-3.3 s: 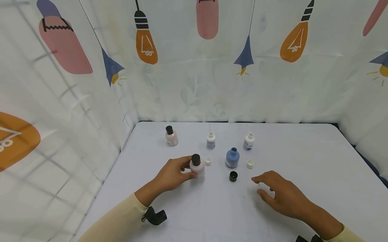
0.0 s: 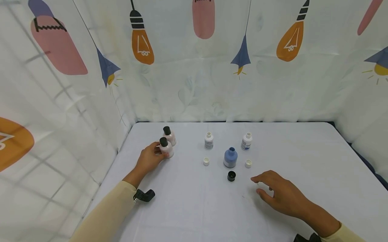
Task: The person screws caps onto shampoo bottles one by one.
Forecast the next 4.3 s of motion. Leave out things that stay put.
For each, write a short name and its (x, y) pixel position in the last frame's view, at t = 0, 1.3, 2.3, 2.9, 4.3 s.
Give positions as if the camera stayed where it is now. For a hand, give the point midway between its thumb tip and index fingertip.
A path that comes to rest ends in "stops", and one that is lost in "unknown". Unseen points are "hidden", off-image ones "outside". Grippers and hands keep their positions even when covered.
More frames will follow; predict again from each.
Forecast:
left hand: (158, 150) (164, 138) (200, 154) (212, 158) (225, 158)

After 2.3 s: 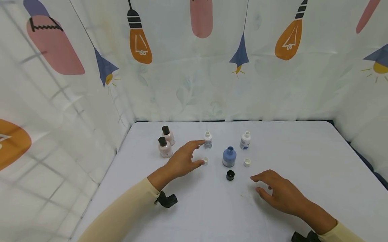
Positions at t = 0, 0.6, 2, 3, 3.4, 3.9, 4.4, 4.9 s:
blue shampoo bottle: (229, 157) (229, 157) (229, 158) (230, 158) (229, 157) (224, 159) (219, 169) (217, 177)
left hand: (199, 153) (211, 157) (224, 157) (226, 157) (226, 157) (221, 159) (216, 170) (214, 178)
right hand: (250, 188) (249, 187) (249, 188) (248, 188) (249, 188) (248, 186) (246, 184) (244, 182)

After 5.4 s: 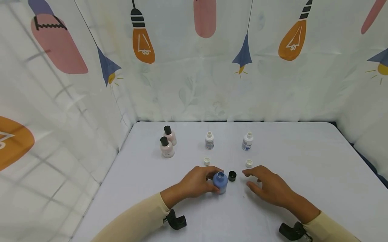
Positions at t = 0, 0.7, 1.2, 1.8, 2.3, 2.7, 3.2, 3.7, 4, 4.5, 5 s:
black bottle cap: (232, 176) (232, 176) (233, 176) (232, 176) (234, 175) (237, 174) stops
right hand: (241, 181) (233, 180) (229, 178) (228, 179) (229, 178) (232, 178) (234, 177) (235, 178) (233, 178) (231, 178) (229, 179)

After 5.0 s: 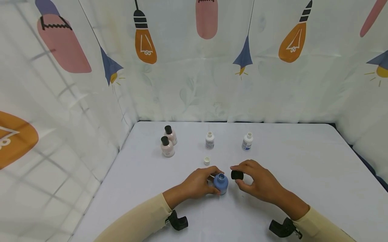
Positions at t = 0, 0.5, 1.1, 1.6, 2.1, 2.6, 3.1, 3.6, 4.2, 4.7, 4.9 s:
black bottle cap: (237, 175) (236, 175) (234, 175) (231, 174) (230, 174) (227, 174) (225, 174) (222, 175) stops
right hand: (229, 178) (231, 179) (228, 179) (225, 178) (228, 177) (225, 178) (220, 178) (217, 180) (216, 182) stops

